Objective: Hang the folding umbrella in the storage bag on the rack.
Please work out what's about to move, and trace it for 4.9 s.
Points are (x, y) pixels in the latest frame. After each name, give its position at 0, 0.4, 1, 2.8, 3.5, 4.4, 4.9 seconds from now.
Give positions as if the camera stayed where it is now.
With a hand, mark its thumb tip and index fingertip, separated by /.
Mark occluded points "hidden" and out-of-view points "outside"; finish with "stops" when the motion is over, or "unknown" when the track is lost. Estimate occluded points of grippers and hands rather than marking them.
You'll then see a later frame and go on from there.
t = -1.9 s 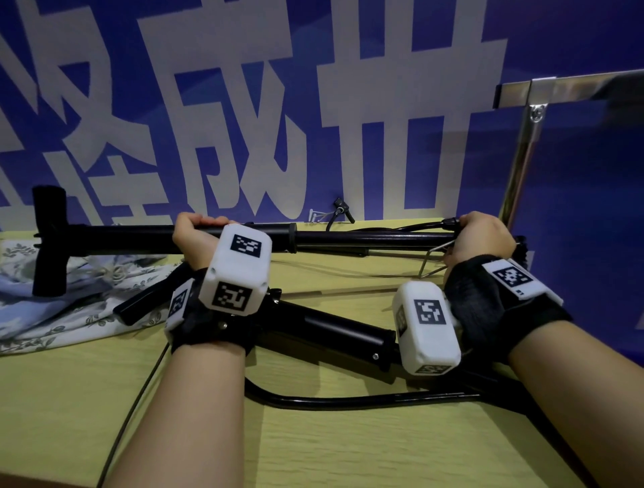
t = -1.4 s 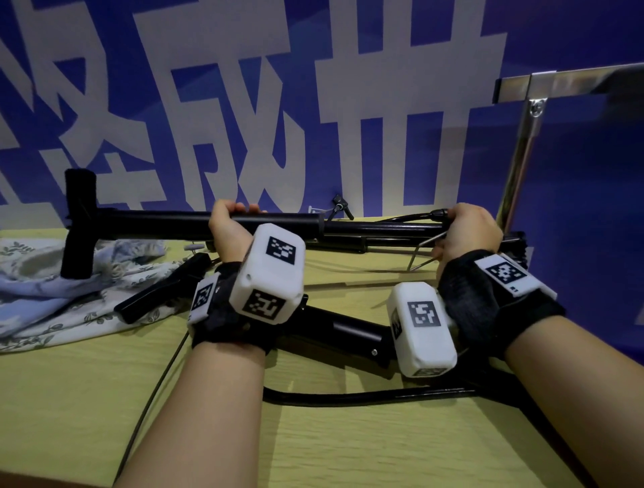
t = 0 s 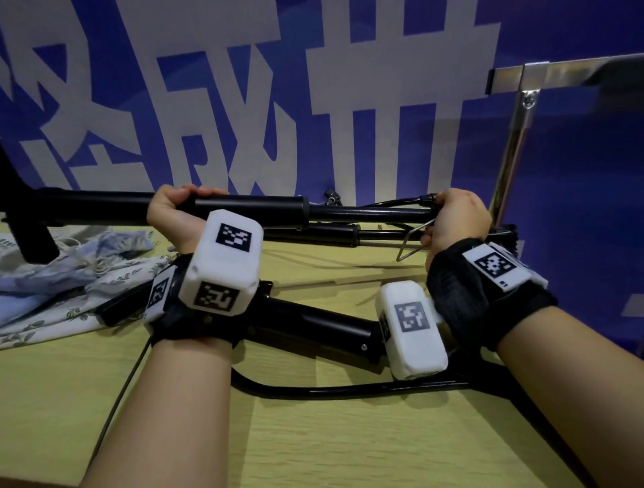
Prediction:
black bicycle pump with T-handle and hose: (264, 210) (265, 216) (268, 217) (278, 221) (308, 208) (313, 204) (344, 229)
right hand: (437, 200)/(433, 195) (433, 197)/(430, 196) (421, 204)/(410, 204) (378, 209)/(377, 218) (399, 182)/(410, 179) (418, 187)/(426, 186) (424, 209)/(421, 189)

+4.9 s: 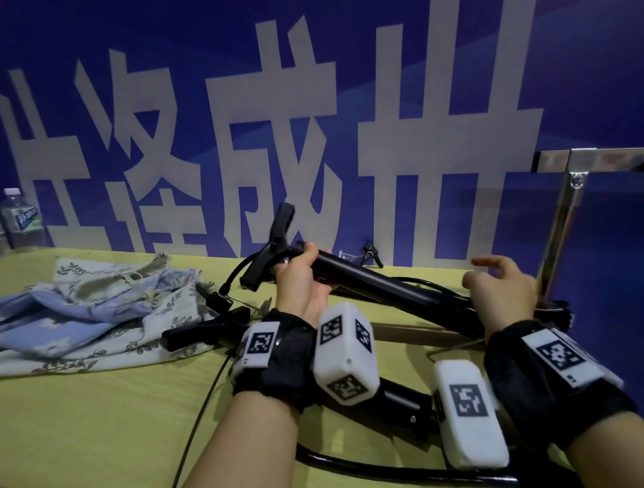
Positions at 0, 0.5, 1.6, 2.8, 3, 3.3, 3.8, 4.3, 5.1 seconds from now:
black bicycle pump with T-handle and hose: (387, 290) (429, 298) (434, 318) (432, 321) (431, 322) (432, 322) (432, 328) (430, 328) (430, 321)
left hand: (317, 244)/(309, 243) (378, 258)/(384, 258) (375, 286)/(376, 280) (317, 250)/(347, 261) (329, 249)/(351, 258) (335, 256)/(353, 260) (335, 252)/(349, 267) (340, 259)/(341, 271) (342, 245)/(352, 259)
right hand: (470, 278)/(466, 258) (424, 270)/(411, 270) (414, 282)/(398, 275) (420, 267)/(406, 254) (410, 281)/(391, 268) (413, 275)/(397, 260) (403, 293)/(383, 281) (403, 294)/(381, 283) (414, 286)/(403, 299)

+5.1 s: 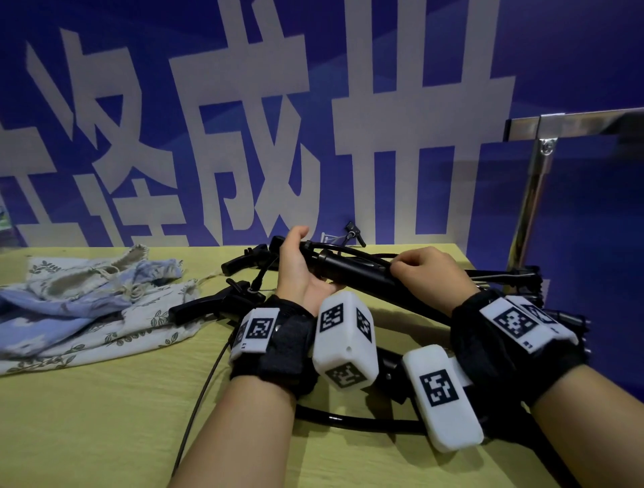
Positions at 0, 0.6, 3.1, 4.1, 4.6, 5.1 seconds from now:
black bicycle pump with T-handle and hose: (408, 294) (402, 295) (437, 304) (477, 308) (481, 311) (484, 313)
left hand: (318, 224)/(329, 238) (309, 272)/(297, 270) (307, 269)/(294, 248) (296, 256)/(298, 257) (291, 253)/(293, 253) (284, 213)/(287, 219)
right hand: (391, 261)/(381, 274) (375, 272)/(372, 280) (402, 232)/(409, 232) (342, 245)/(343, 247) (335, 247)/(333, 246) (331, 246)/(328, 242)

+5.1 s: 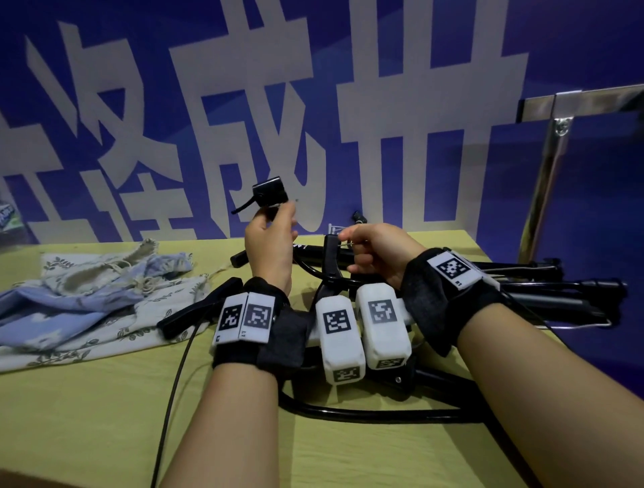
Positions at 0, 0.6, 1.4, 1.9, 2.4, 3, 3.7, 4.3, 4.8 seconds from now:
left hand: (292, 203)/(296, 209) (296, 226)/(304, 237) (321, 247)/(306, 246) (320, 247)/(307, 245) (324, 248)/(311, 245) (327, 245)/(316, 243) (326, 244)/(315, 244) (322, 252)/(313, 246) (328, 263)/(321, 244)
right hand: (341, 235)/(337, 232) (346, 243)/(341, 242) (340, 254)/(337, 255) (337, 258)/(336, 258) (338, 260)/(337, 256) (336, 248)/(331, 260) (325, 260)/(328, 266) (332, 259)/(338, 257) (335, 262)/(343, 259)

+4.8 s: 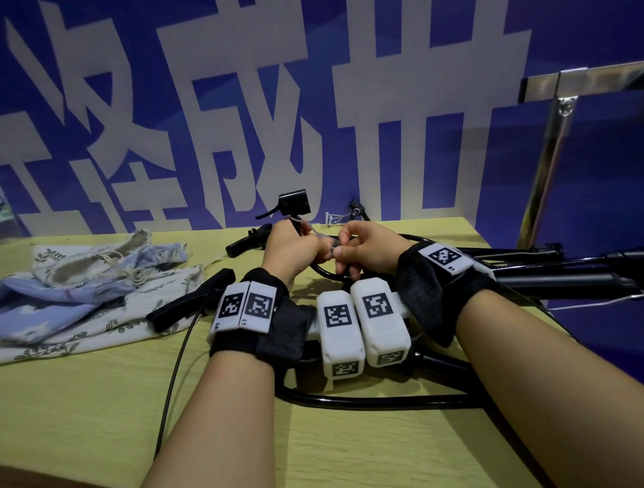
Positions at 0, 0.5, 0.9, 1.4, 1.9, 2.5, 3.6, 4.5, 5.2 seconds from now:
black bicycle pump with T-handle and hose: (500, 286) (505, 283) (483, 284) (496, 286) (490, 289) (484, 283) (481, 289) (507, 282) (491, 265)
white leaf-print drawstring bag: (106, 321) (106, 321) (106, 321) (106, 321) (106, 321) (106, 321) (16, 340) (345, 254) (298, 247)
left hand: (325, 250)/(317, 231) (314, 247)/(311, 240) (306, 237)/(315, 224) (365, 232)/(375, 224) (366, 266)/(390, 247) (360, 253)/(365, 231) (188, 273)/(181, 274) (325, 144)/(315, 156) (258, 210)/(260, 186)
right hand: (332, 249)/(340, 246) (372, 227)/(369, 227) (413, 295)/(402, 276) (404, 297)/(409, 273) (401, 291)/(397, 242) (403, 299)/(397, 259) (400, 298)/(394, 260) (403, 296)/(398, 267) (390, 252)/(406, 215)

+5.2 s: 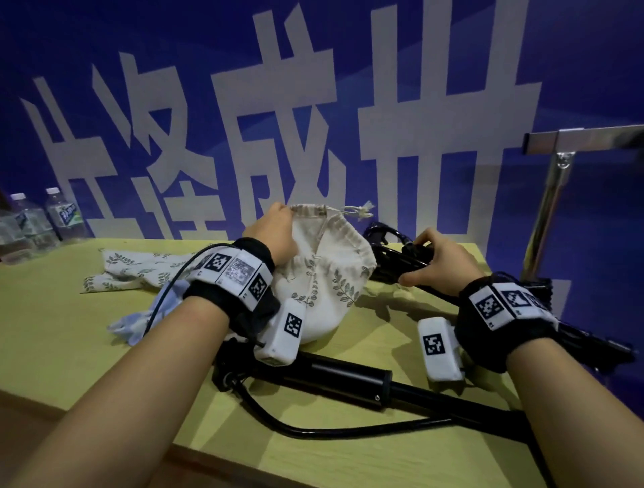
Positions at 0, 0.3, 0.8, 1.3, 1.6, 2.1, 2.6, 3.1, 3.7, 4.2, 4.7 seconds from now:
black bicycle pump with T-handle and hose: (483, 300) (482, 278) (499, 254) (487, 193) (489, 198) (502, 208) (490, 204) (448, 204) (484, 111) (537, 58) (609, 123)
white leaf-print drawstring bag: (320, 277) (316, 278) (335, 278) (350, 284) (351, 292) (350, 292) (353, 297) (363, 279) (409, 271) (592, 267) outside
left hand: (289, 240)/(291, 218) (289, 245)/(308, 211) (314, 226)/(329, 185) (359, 191)/(380, 128) (375, 205)/(342, 207) (327, 204)/(341, 213) (337, 218)/(349, 217) (367, 205)/(398, 189) (522, 150)/(495, 149) (600, 37)/(580, 44) outside/(619, 125)
right hand: (398, 281)/(413, 250) (404, 252)/(422, 219) (388, 235)/(399, 198) (383, 257)/(357, 238) (389, 258)/(389, 266) (395, 259)/(380, 254) (386, 249)/(367, 259) (390, 286)/(355, 293) (465, 247)/(453, 232) (599, 215)/(560, 210) (637, 265)/(607, 261)

